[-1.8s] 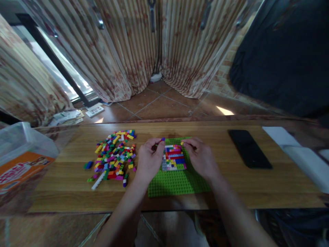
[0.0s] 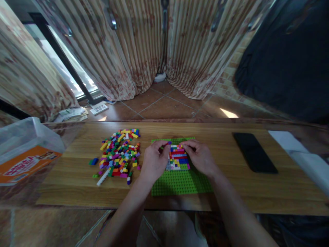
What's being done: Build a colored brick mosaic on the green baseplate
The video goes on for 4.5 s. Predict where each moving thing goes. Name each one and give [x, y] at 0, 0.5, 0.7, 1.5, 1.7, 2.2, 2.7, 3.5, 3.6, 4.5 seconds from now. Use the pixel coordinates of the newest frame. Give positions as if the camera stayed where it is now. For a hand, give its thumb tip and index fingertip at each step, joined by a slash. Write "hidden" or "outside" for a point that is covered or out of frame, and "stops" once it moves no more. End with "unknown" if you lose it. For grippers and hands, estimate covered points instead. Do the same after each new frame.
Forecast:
small purple brick: [169, 143] [172, 144] [172, 145] [183, 147] [183, 148] [183, 147] [183, 148] hidden hidden hidden
right hand: [184, 145]/[178, 146] [175, 145]/[170, 144] [175, 145]/[170, 146] [185, 147]/[181, 149] [184, 147]/[182, 149] [184, 147]/[181, 149] [185, 147]/[180, 149] [184, 148]/[179, 149] [184, 148]/[179, 148] [183, 147]/[182, 144]

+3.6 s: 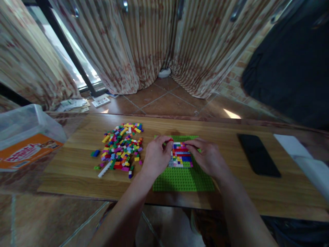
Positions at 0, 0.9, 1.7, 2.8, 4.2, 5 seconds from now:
small red brick: [171, 140] [171, 140] [175, 141] [188, 143] [189, 144] hidden
left hand: [170, 142]/[174, 142] [170, 142]/[173, 142] [173, 142]/[180, 141] [168, 142]/[171, 139] [168, 144]/[170, 143] [138, 148]/[139, 144]
right hand: [188, 145]/[182, 145] [187, 144]/[186, 141] [185, 144]/[181, 137] [190, 143]/[185, 142] stops

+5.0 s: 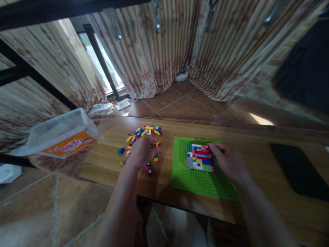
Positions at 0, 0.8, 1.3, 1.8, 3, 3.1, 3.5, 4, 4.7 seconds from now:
small yellow brick: hidden [192, 147] [199, 146] [219, 148] [211, 150] [210, 150] [209, 149] hidden hidden
left hand: [157, 148]/[158, 145] [191, 149]/[196, 149] [198, 150]/[200, 145] [186, 143]/[189, 139] [185, 145]/[190, 143] [186, 145]/[190, 143] [187, 147]/[193, 144] [193, 148]/[198, 145] [186, 146]/[189, 141]
right hand: [210, 145]/[205, 147] [200, 147]/[194, 144] [203, 147]/[196, 150] [219, 147]/[216, 148] [212, 149]/[210, 150] [211, 148]/[210, 150] [209, 147]/[209, 150] [207, 149]/[203, 148] [217, 156]/[216, 160]

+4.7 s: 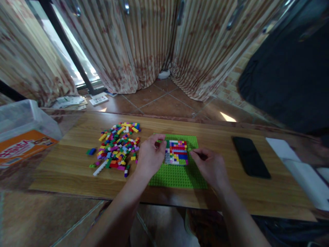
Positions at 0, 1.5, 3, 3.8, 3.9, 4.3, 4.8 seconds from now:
small yellow brick: hidden hidden hidden [175, 148] [179, 150] [187, 145] [183, 149]
left hand: [163, 143]/[166, 139] [165, 146]/[168, 143] [132, 160]/[135, 160] [175, 151]/[178, 148] [178, 152]/[181, 147] [174, 146]/[175, 144] [175, 154]/[179, 152]
right hand: [191, 151]/[191, 155] [186, 146]/[186, 155] [190, 143]/[187, 151] [184, 150]/[179, 145] [182, 152]/[177, 146] [189, 147]/[184, 146] [185, 149]/[182, 149]

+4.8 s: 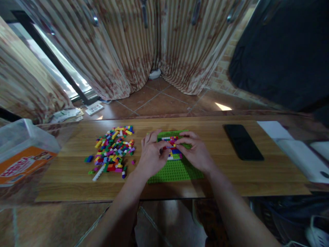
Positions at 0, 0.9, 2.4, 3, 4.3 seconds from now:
small lavender brick: hidden hidden [144, 140] [169, 146] [171, 146]
left hand: [168, 150]/[172, 148] [171, 152]/[174, 148] [143, 142]/[145, 143] [169, 149]/[171, 148] [165, 146]/[163, 134]
right hand: [177, 144]/[174, 145] [174, 142]/[177, 138] [183, 134]/[181, 134] [171, 148]/[168, 146] [172, 145]/[172, 144]

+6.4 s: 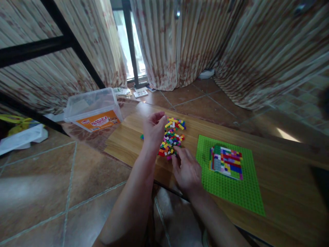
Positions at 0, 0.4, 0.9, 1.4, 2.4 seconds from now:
small yellow brick: hidden [177, 150] [246, 146] [226, 157] [223, 155]
left hand: [168, 117]/[167, 115] [173, 119]/[172, 117] [186, 124]/[184, 122] [191, 126]/[191, 124] [191, 128]/[193, 126]
right hand: [174, 156]/[172, 148] [178, 150]/[177, 151] [247, 149]/[244, 145] [229, 157]/[225, 158] [227, 152]/[227, 147]

